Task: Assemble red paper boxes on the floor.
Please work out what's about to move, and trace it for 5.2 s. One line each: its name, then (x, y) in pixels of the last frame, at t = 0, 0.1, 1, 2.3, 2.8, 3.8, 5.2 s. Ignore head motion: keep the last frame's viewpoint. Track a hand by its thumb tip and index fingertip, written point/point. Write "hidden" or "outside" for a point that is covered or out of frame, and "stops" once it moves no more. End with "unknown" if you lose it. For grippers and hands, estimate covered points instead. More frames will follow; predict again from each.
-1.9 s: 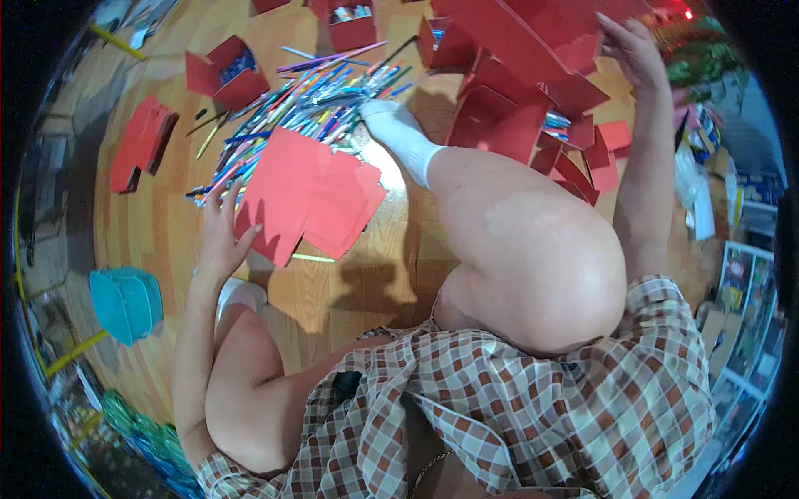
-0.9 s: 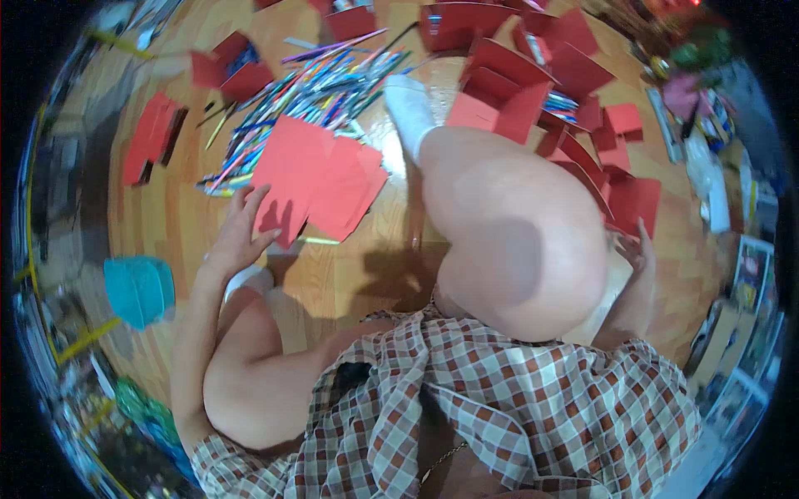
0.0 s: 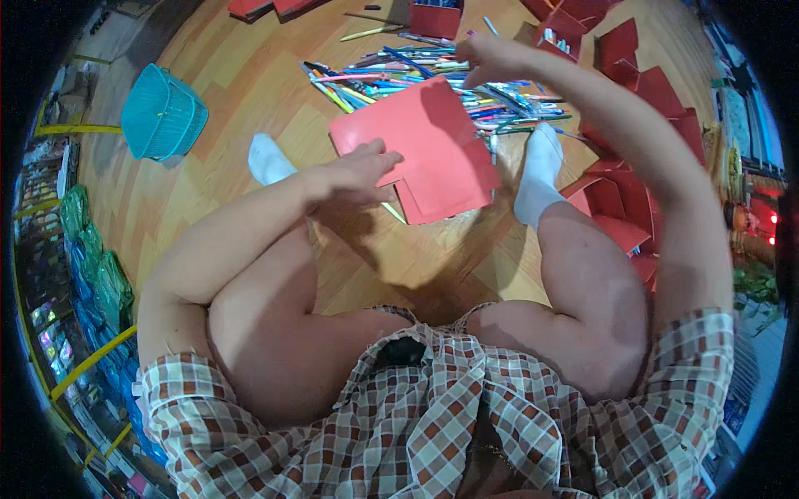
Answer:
assembled red paper box: (675, 233) (684, 204) stops
red die-cut paper box blank: (415, 147) (415, 147) (422, 152) (437, 102) (429, 99) (458, 70) (399, 104)
left hand: (386, 198)/(399, 157) (397, 211)/(409, 169) (405, 199)/(415, 162) (376, 48)/(372, 50) (408, 55)/(368, 11) (394, 83)/(408, 15) outside
right hand: (468, 85)/(460, 60) (442, 102)/(437, 67) (462, 125)/(465, 96) (524, 29)/(498, 32) (485, 86)/(463, 75) (530, 50)/(524, 33) (469, 101)/(506, 98)

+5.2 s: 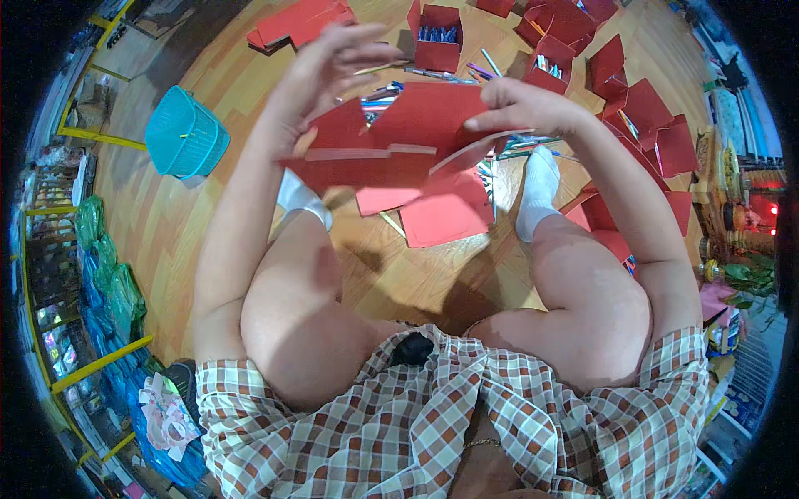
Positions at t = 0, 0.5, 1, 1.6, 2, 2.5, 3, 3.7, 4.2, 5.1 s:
red die-cut paper box blank: (406, 135) (428, 108) (439, 88) (430, 95) (417, 89) (428, 75) (407, 62) (444, 72) (462, 103) (474, 148)
left hand: (346, 24)/(388, 32) (332, 46)/(372, 55) (382, 61)/(391, 67) (413, 66)/(366, 73) (377, 62)/(365, 66) (417, 75)/(380, 64) (404, 72)/(371, 57) (459, 118)/(382, 50) (447, 151)/(395, 54) (439, 191)/(444, 84)
right hand: (467, 130)/(500, 126) (473, 88)/(480, 98) (477, 70)/(488, 87) (472, 79)/(480, 93) (467, 87)/(478, 101) (481, 71)/(488, 90) (463, 118)/(461, 58) (455, 102)/(468, 85) outside/(520, 4) (473, 144)/(459, 70)

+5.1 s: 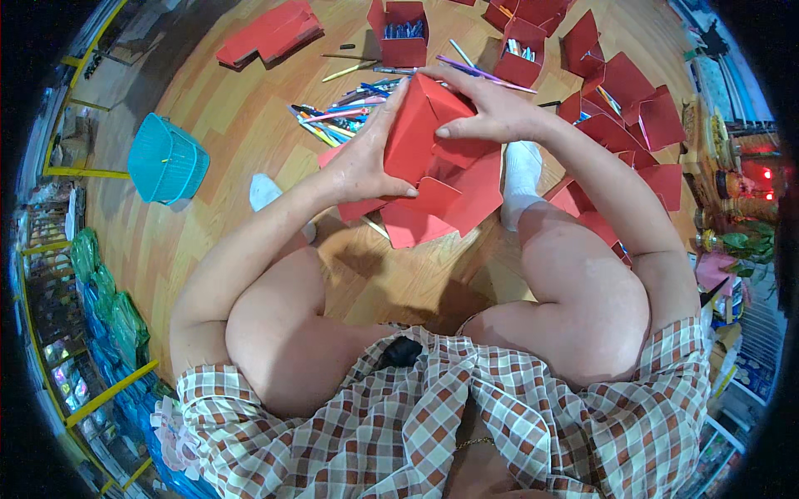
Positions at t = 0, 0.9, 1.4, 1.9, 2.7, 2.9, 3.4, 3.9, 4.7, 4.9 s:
red die-cut paper box blank: (443, 143) (414, 110) (407, 124) (410, 118) (385, 96) (378, 92) (386, 90) (381, 91) (392, 103) (391, 106)
left hand: (413, 191)/(406, 82) (421, 143)/(368, 67) (395, 87)/(383, 72) (392, 90)/(378, 74) (345, 57)/(366, 53) (330, 49)/(359, 46) (329, 49)/(356, 46) (326, 49)/(355, 48) (373, 64)/(351, 67) (376, 63)/(349, 67)
right hand: (441, 140)/(421, 66) (440, 84)/(428, 44) (418, 117)/(409, 63) (452, 128)/(425, 49) (448, 134)/(428, 56) (451, 122)/(429, 50) (440, 119)/(430, 46) (437, 121)/(427, 49) (429, 118)/(411, 52) (422, 155)/(414, 58)

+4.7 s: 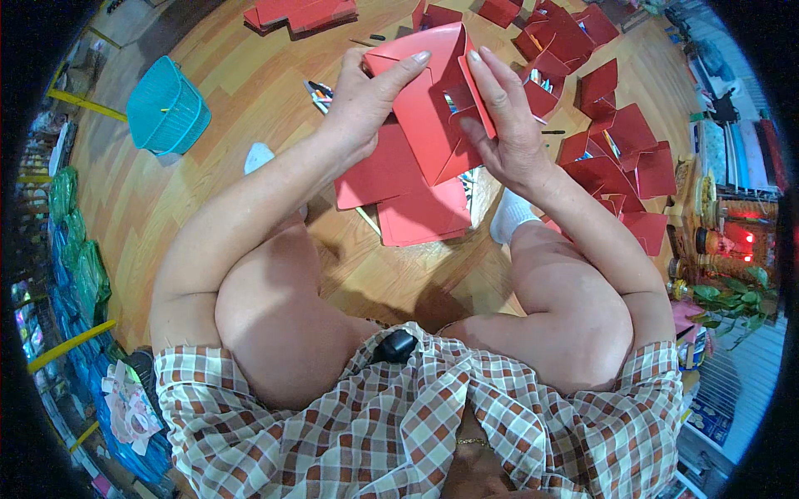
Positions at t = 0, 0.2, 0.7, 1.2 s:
red die-cut paper box blank: (431, 100) (433, 103) (444, 108) (443, 120)
left hand: (425, 58)/(395, 56) (429, 58)/(393, 55) (446, 84)/(397, 49) (439, 114)/(396, 49)
right hand: (461, 123)/(470, 58) (454, 156)/(474, 64) (462, 126)/(461, 80) (445, 135)/(463, 87)

